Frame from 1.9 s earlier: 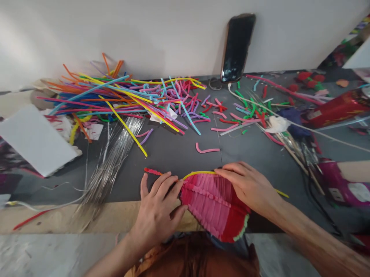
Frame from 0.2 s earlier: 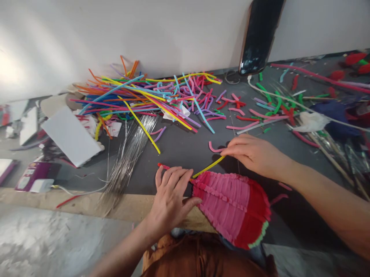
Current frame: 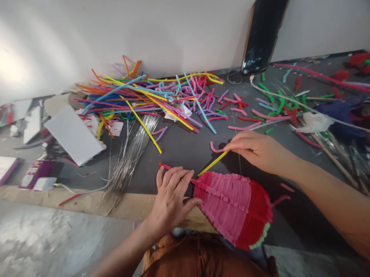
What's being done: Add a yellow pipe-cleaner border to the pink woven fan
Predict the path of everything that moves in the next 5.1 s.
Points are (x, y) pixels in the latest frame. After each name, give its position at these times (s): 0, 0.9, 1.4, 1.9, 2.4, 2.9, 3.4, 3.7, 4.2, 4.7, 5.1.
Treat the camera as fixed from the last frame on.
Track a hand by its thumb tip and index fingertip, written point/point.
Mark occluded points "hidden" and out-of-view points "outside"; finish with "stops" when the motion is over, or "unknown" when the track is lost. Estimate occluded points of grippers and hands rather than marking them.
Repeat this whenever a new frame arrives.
pink and red woven fan: (232, 205) (232, 204) (231, 205) (232, 205) (231, 204) (230, 202) (230, 195) (229, 191) (231, 188) (234, 188) (229, 174)
long yellow pipe cleaner: (224, 154) (217, 154) (219, 165) (234, 172) (236, 173) (246, 174) (253, 172) (253, 168) (254, 164) (260, 165) (262, 161)
short bent pink pipe cleaner: (217, 151) (217, 151) (223, 162) (232, 164) (223, 140) stops
left hand: (201, 198)/(193, 173) (194, 195)/(198, 183) (200, 204)/(199, 183) (201, 201)/(198, 181) (201, 202)/(198, 181) (201, 200)/(198, 180) (202, 201)/(197, 180) (204, 201)/(198, 182) (205, 202)/(198, 182) (205, 200)/(197, 180) (193, 182)/(191, 178)
right hand: (233, 146)/(222, 150) (224, 147)/(215, 151) (243, 162)/(225, 160) (257, 176)/(237, 173) (256, 178)/(240, 173) (272, 186)/(253, 177) (283, 199)/(266, 183) (278, 193)/(261, 178) (282, 202)/(263, 186) (288, 207)/(268, 195) (288, 173)/(271, 164)

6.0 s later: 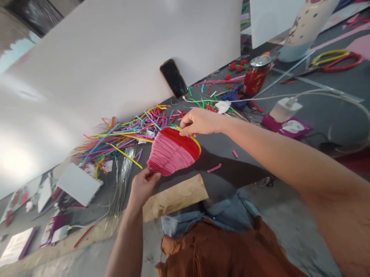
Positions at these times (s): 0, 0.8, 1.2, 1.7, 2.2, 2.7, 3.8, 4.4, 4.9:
pink and red woven fan: (172, 151) (171, 159) (167, 157) (179, 179) (179, 186) (177, 184) (168, 176) (160, 178) (163, 182)
long yellow pipe cleaner: (199, 146) (191, 166) (185, 166) (177, 150) (179, 152) (180, 151) hidden (157, 162) (162, 164)
left hand: (161, 173)/(160, 172) (156, 174)/(154, 180) (154, 173)/(150, 179) (153, 183)/(157, 183) (155, 185)/(160, 182) (163, 179)/(160, 171) (154, 168)/(156, 170) (154, 168)/(158, 165) (160, 171)/(162, 168)
right hand: (181, 135)/(186, 137) (182, 142)/(185, 146) (186, 138)/(182, 129) (198, 134)/(196, 134) (163, 174)/(160, 175) (169, 165)/(165, 171) (166, 160)/(164, 165) (160, 158)/(156, 163) (162, 159)/(164, 167)

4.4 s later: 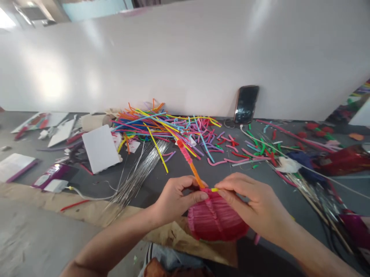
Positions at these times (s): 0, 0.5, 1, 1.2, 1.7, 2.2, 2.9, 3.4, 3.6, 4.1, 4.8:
pink and red woven fan: (215, 215) (223, 227) (223, 226) (220, 221) (219, 225) (216, 224) (191, 187) (191, 187) (191, 187) (198, 192) (197, 190)
long yellow pipe cleaner: (215, 190) (227, 202) (225, 198) (224, 192) (218, 191) (217, 190) (224, 183) (227, 179) (232, 194) (203, 165) (202, 164)
left hand: (209, 196)/(209, 191) (220, 208)/(221, 203) (217, 200)/(218, 200) (213, 192)/(210, 192) (213, 194)/(208, 193) (205, 188)/(202, 191) (194, 228)/(201, 232) (192, 225)/(197, 227) (189, 228)/(196, 230) (188, 191)/(191, 178) (192, 184)/(192, 168)
right hand: (225, 191)/(217, 192) (239, 201)/(229, 206) (237, 196)/(224, 199) (237, 193)/(225, 193) (230, 194)/(217, 193) (228, 194)/(215, 189) (230, 194)/(223, 190) (218, 200)/(214, 202) (237, 191)/(230, 193) (202, 164)/(200, 166) (208, 164)/(204, 164)

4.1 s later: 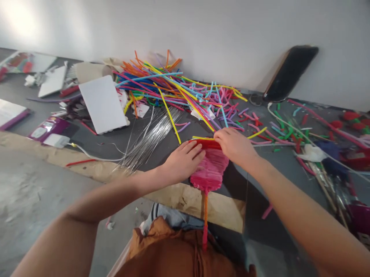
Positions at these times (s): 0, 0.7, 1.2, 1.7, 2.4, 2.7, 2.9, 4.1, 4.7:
pink and red woven fan: (209, 165) (208, 164) (209, 166) (207, 166) (221, 174) (222, 174) (223, 173) (227, 173) (234, 175)
long yellow pipe cleaner: (219, 139) (217, 138) (220, 140) (220, 140) (219, 144) (220, 144) (222, 145) (230, 147) (225, 143)
left hand: (200, 163)/(203, 151) (204, 157)/(205, 141) (212, 158)/(208, 140) (213, 154)/(209, 138) (210, 154)/(216, 148) (210, 155)/(217, 149) (209, 155)/(217, 149) (218, 155)/(226, 148) (234, 174)/(234, 150)
right hand: (218, 138)/(214, 140) (224, 139)/(219, 139) (227, 145)/(224, 143) (226, 148)/(222, 143) (230, 149)/(219, 141) (231, 149)/(220, 143) (233, 148)/(224, 144) (250, 168)/(241, 159) (259, 182)/(251, 172)

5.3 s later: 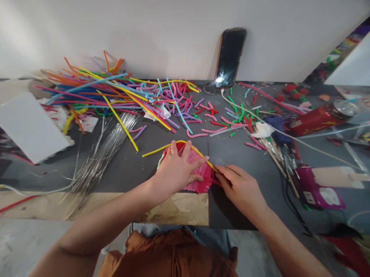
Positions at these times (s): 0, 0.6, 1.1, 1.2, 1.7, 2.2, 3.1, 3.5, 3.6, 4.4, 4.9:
pink and red woven fan: (195, 171) (195, 170) (190, 173) (189, 174) (179, 181) (178, 180) (188, 180) stops
long yellow pipe cleaner: (183, 142) (182, 141) (180, 143) (182, 144) (187, 151) (187, 151) (187, 149) (183, 150) stops
left hand: (201, 178)/(208, 156) (202, 178)/(208, 156) (201, 181)/(203, 154) (198, 184)/(202, 154) (179, 193)/(202, 154) (172, 175)/(170, 150) (174, 155)/(180, 152) (170, 152)/(176, 154) (168, 154)/(173, 157) (165, 161)/(176, 161) (164, 163)/(175, 151)
right hand: (220, 174)/(214, 168) (218, 173)/(212, 173) (209, 168)/(204, 158) (207, 173)/(204, 161) (201, 151)/(201, 145) (192, 154)/(190, 153) (195, 149)/(193, 148) (197, 149)/(193, 147) (197, 150)/(192, 147) (193, 149)/(190, 149) (197, 151)/(189, 149)

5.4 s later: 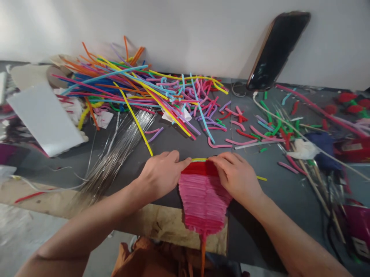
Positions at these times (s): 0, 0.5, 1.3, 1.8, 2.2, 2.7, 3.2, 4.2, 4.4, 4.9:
pink and red woven fan: (204, 196) (206, 209) (227, 217) (228, 218) (223, 213) (216, 204) (213, 194) (215, 180) (224, 172) (226, 162)
long yellow pipe cleaner: (199, 159) (211, 165) (238, 174) (240, 173) (239, 172) (232, 168) (229, 160) (233, 148) (263, 147) (290, 140)
left hand: (178, 168)/(189, 160) (209, 166)/(207, 171) (229, 167)/(216, 176) (235, 169)/(231, 173) (229, 166)/(222, 172) (221, 159)/(213, 166) (218, 153)/(210, 159) (213, 141)/(210, 135) (197, 150)/(186, 135) (232, 208)/(223, 196)
right hand: (218, 164)/(209, 160) (220, 168)/(210, 167) (252, 177)/(240, 179) (254, 180)/(241, 181) (256, 177)/(239, 175) (247, 188)/(245, 194) (240, 192)/(239, 189) (239, 180)/(241, 180) (251, 174)/(251, 172) (267, 174)/(262, 171)

